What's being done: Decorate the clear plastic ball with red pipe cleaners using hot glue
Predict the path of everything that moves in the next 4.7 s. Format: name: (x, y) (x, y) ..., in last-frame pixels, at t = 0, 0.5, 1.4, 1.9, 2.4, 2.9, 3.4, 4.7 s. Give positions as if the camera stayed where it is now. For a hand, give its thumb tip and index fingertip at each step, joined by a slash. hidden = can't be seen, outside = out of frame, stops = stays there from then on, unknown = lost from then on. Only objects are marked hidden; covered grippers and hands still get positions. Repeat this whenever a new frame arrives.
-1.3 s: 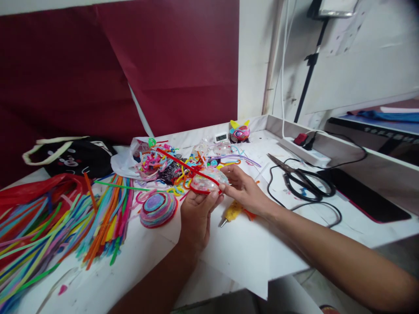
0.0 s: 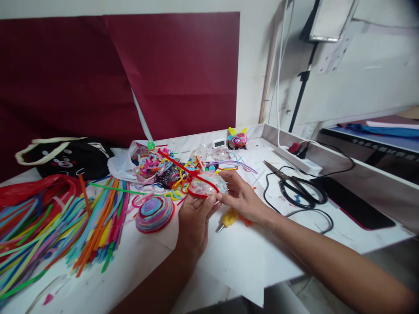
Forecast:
clear plastic ball: (208, 184) (207, 181) (216, 183) (228, 178) (236, 176) (237, 179) (239, 179) (238, 184)
red pipe cleaner: (194, 175) (195, 169) (203, 172) (218, 168) (225, 168) (234, 176) (237, 180) (238, 184)
left hand: (216, 195)/(209, 190) (203, 190)/(207, 188) (210, 191)/(211, 193) (218, 195)/(226, 201) (221, 164)/(228, 153) (225, 175)/(233, 174) (225, 176)/(234, 178) (227, 181)/(235, 186)
right hand: (215, 196)/(218, 178) (222, 188)/(222, 171) (227, 195)/(223, 173) (244, 192)/(234, 166) (248, 190)/(240, 164) (248, 194)/(241, 165) (248, 196)/(241, 167) (249, 199)/(241, 169)

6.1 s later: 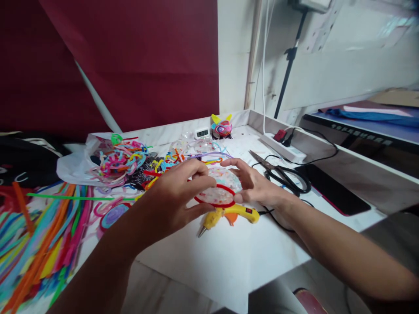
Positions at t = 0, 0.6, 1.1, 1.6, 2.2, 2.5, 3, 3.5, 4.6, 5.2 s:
clear plastic ball: (219, 187) (219, 185) (218, 186) (218, 190) (218, 191) (218, 191) (218, 191) (219, 191) (225, 191) (228, 194)
red pipe cleaner: (220, 186) (221, 185) (220, 185) (220, 189) (219, 190) (219, 189) (219, 189) (220, 188) (230, 185) (236, 186)
left hand: (213, 202)/(215, 190) (213, 202)/(215, 191) (198, 186)/(216, 186) (193, 185)/(213, 193) (192, 184)/(211, 192) (193, 184)/(209, 191) (193, 184)/(209, 190) (192, 187)/(209, 193) (195, 190)/(215, 193) (198, 193)/(224, 197)
right hand: (233, 203)/(223, 167) (234, 201)/(224, 167) (234, 201)/(224, 167) (235, 203)/(223, 169) (238, 205)/(223, 169) (237, 204)/(223, 169) (239, 204)/(223, 168) (241, 202)/(225, 169) (251, 199)/(225, 171) (257, 200)/(228, 174)

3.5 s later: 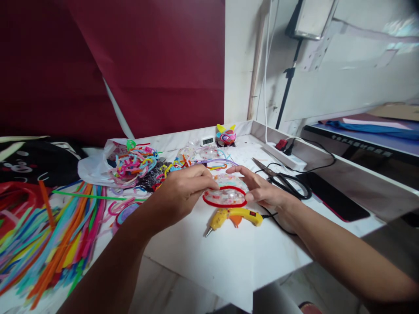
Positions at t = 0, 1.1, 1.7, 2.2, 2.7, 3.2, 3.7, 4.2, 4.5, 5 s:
clear plastic ball: (226, 190) (232, 190) (235, 193) (237, 194) (238, 197) (238, 198) (237, 197) (238, 194) stops
red pipe cleaner: (227, 188) (236, 185) (241, 186) (243, 185) (246, 188) (246, 188) (246, 189) (247, 185) stops
left hand: (204, 185)/(218, 191) (206, 187)/(224, 191) (209, 190)/(231, 194) (215, 191)/(233, 194) (217, 192)/(239, 198) (218, 194)/(237, 197) (218, 193)/(236, 195) (216, 191)/(236, 192) (228, 212)/(236, 188) (229, 217)/(237, 189)
right hand: (246, 201)/(231, 172) (255, 197)/(231, 173) (260, 199)/(234, 176) (261, 198)/(232, 177) (263, 200)/(232, 180) (263, 200)/(230, 180) (263, 201)/(231, 180) (263, 197)/(232, 176) stops

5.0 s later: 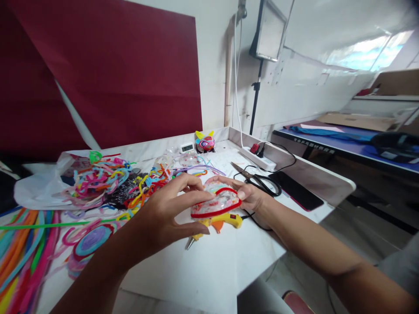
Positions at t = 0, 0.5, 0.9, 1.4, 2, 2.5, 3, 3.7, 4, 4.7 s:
clear plastic ball: (216, 200) (216, 198) (217, 198) (210, 196) (201, 190) (202, 191) (203, 192) (203, 186) (207, 188) (215, 193)
red pipe cleaner: (223, 189) (222, 188) (219, 190) (212, 188) (204, 182) (205, 199) (202, 201) (200, 186) (203, 185) (210, 190)
left hand: (207, 226)/(213, 197) (201, 209)/(213, 197) (205, 208)/(211, 198) (197, 200)/(206, 192) (190, 195)/(199, 186) (195, 196)/(203, 188) (196, 196)/(204, 190) (199, 193)/(201, 180) (190, 189)/(197, 185) (196, 190)/(200, 191)
right hand: (239, 198)/(213, 183) (239, 199)/(212, 183) (236, 201)/(211, 182) (231, 202)/(209, 184) (222, 192)/(208, 176) (211, 202)/(203, 188) (207, 195)/(205, 195) (218, 186)/(215, 185) (222, 187)/(218, 183) (233, 191)/(226, 187)

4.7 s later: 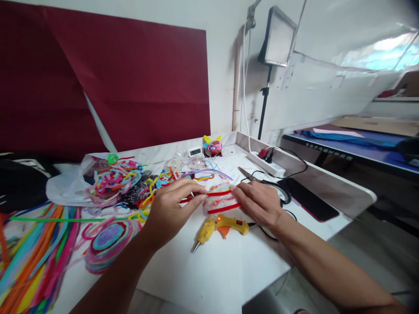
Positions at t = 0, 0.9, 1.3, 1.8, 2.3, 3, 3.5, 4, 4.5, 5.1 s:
clear plastic ball: (221, 197) (220, 202) (218, 202) (218, 201) (217, 198) (216, 197) (219, 193) (220, 191) (215, 191) (213, 188)
red pipe cleaner: (217, 194) (216, 197) (214, 198) (214, 196) (214, 195) (213, 195) (217, 190) (218, 187) (214, 186) (211, 182)
left hand: (204, 194)/(207, 195) (202, 203)/(207, 206) (202, 204)/(206, 206) (201, 203)/(205, 204) (201, 201)/(207, 204) (201, 201)/(206, 202) (201, 200)/(210, 198) (210, 202)/(213, 193) (205, 199)/(209, 191) (197, 194)/(201, 185)
right hand: (239, 196)/(233, 192) (236, 201)/(230, 196) (236, 202)/(229, 197) (233, 199)/(229, 196) (233, 198)/(229, 195) (231, 198)/(226, 195) (233, 193)/(229, 190) (233, 194)/(228, 188) (228, 196)/(225, 193) (220, 202)/(222, 182)

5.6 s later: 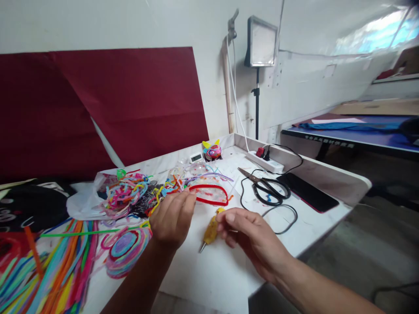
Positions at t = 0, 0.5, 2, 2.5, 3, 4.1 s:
clear plastic ball: (208, 192) (212, 195) (227, 184) (234, 179) (227, 182) (205, 185)
red pipe cleaner: (205, 186) (209, 191) (230, 180) (224, 183) (218, 188) (205, 187)
left hand: (193, 200)/(197, 196) (203, 204)/(205, 203) (220, 213)/(226, 202) (222, 200)/(220, 194) (214, 185)/(214, 183) (205, 182)/(201, 182)
right hand: (224, 217)/(216, 222) (207, 196)/(205, 201) (225, 180)/(227, 186) (233, 178)/(235, 185) (221, 184)/(222, 185) (214, 187)/(212, 186)

